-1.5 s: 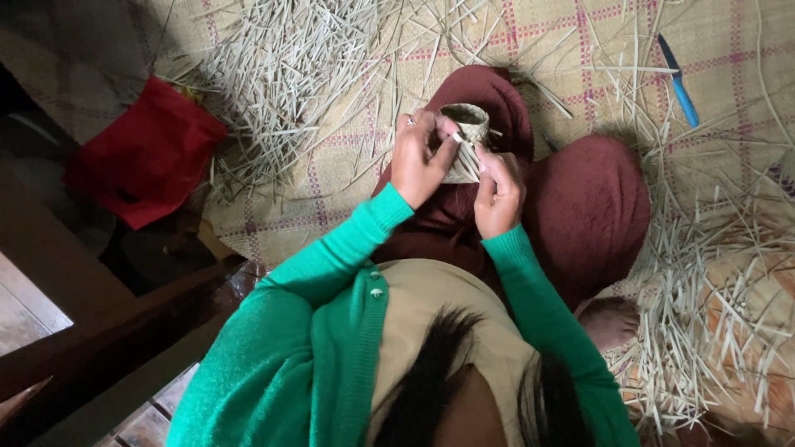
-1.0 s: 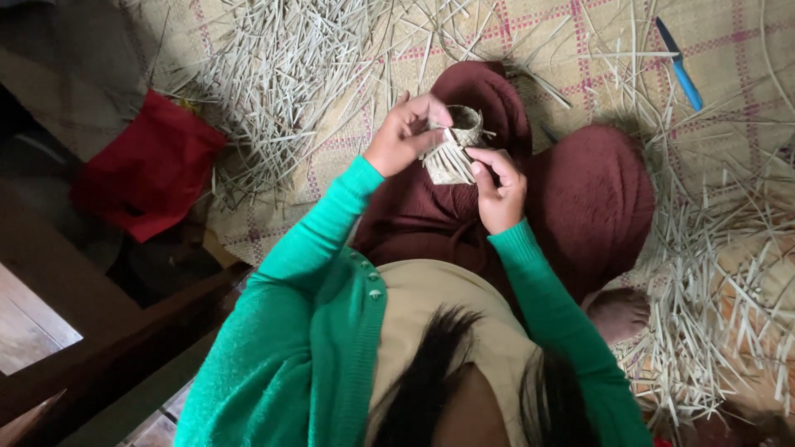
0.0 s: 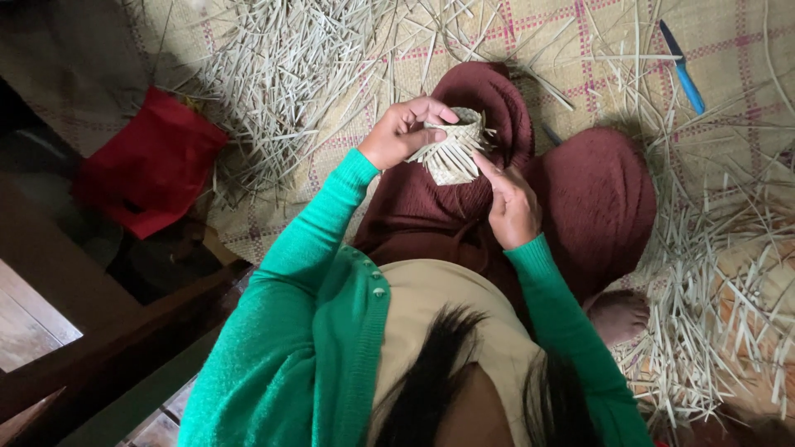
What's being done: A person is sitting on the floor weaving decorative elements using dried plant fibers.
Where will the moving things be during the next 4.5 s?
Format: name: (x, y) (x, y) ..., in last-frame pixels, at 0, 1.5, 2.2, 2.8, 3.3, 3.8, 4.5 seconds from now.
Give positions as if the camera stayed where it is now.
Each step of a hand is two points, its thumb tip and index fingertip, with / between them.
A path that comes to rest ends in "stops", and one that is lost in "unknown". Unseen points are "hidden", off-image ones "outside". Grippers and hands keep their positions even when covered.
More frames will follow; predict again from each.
left hand: (444, 138)/(452, 120) (440, 137)/(445, 144) (448, 141)/(441, 143) (448, 125)/(450, 135) (455, 140)/(445, 142) stops
right hand: (497, 184)/(470, 152) (466, 164)/(472, 160) (477, 158)/(472, 154) (489, 159)/(470, 146) (486, 166)/(465, 149) (480, 160)/(456, 153) (467, 154)/(451, 146)

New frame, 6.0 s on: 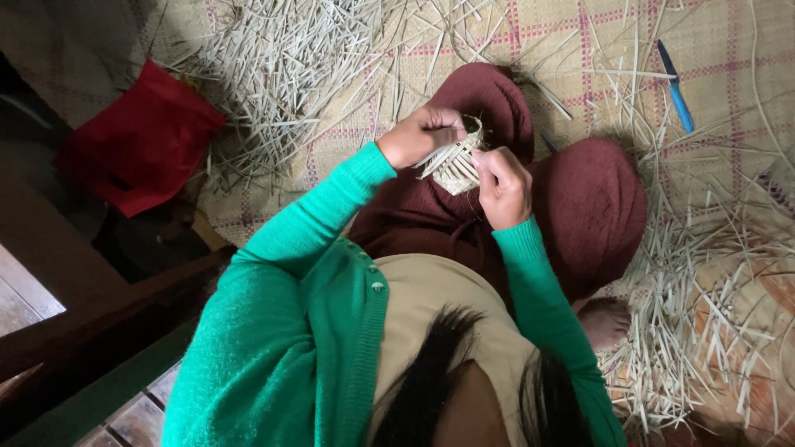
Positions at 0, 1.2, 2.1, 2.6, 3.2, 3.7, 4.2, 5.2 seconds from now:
left hand: (461, 135)/(463, 144) (441, 142)/(438, 137) (449, 144)/(446, 136) (445, 140)/(449, 134) (459, 141)/(454, 134) (449, 146)/(453, 145) (451, 156)/(456, 140) (460, 149)/(451, 128)

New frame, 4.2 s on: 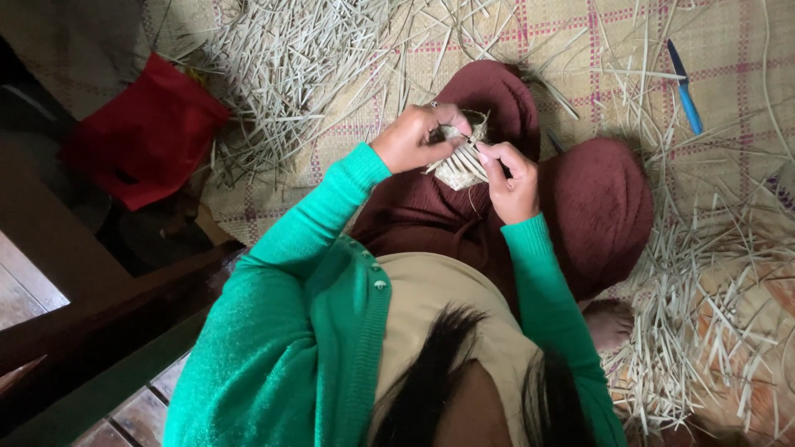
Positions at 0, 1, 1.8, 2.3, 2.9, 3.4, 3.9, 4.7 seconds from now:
small woven fiber basket: (460, 150) (468, 147) (474, 143) (468, 148) (463, 140) (460, 143) (461, 149) (458, 150)
thin dark weaving awl: (472, 144) hidden (480, 142) hidden hidden (566, 173) (500, 161) (500, 160)
left hand: (460, 149)/(465, 133) (469, 142)/(460, 120) (476, 141)/(472, 135) (471, 137)/(468, 125) (452, 130)/(455, 99) (460, 132)/(463, 103) (454, 122)/(454, 122) (451, 127)/(460, 122)
right hand: (482, 155)/(476, 150) (491, 160)/(483, 152) (490, 164)/(484, 155) (490, 165)/(484, 157) (502, 171)/(483, 147) (534, 156)/(542, 148) (482, 160)/(480, 162) (484, 159)/(482, 160)

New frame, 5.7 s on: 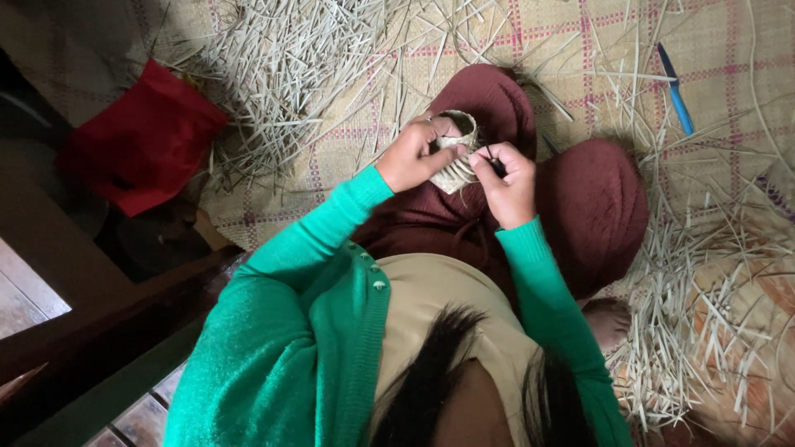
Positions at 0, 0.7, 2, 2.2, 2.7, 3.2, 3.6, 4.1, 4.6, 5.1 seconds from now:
left hand: (462, 153)/(459, 148) (463, 160)/(458, 160) (458, 148)/(452, 154) (457, 147)/(450, 154) (448, 134)/(451, 146) (448, 139)/(450, 141) (448, 133)/(451, 137) (420, 95)/(427, 93) (441, 129)/(459, 124) (450, 118)/(451, 122)
right hand: (472, 161)/(473, 162) (483, 169)/(481, 166) (489, 173)/(465, 162) (484, 169)/(462, 164) (474, 161)/(458, 153) (479, 163)/(461, 152) (466, 157)/(457, 154) stops

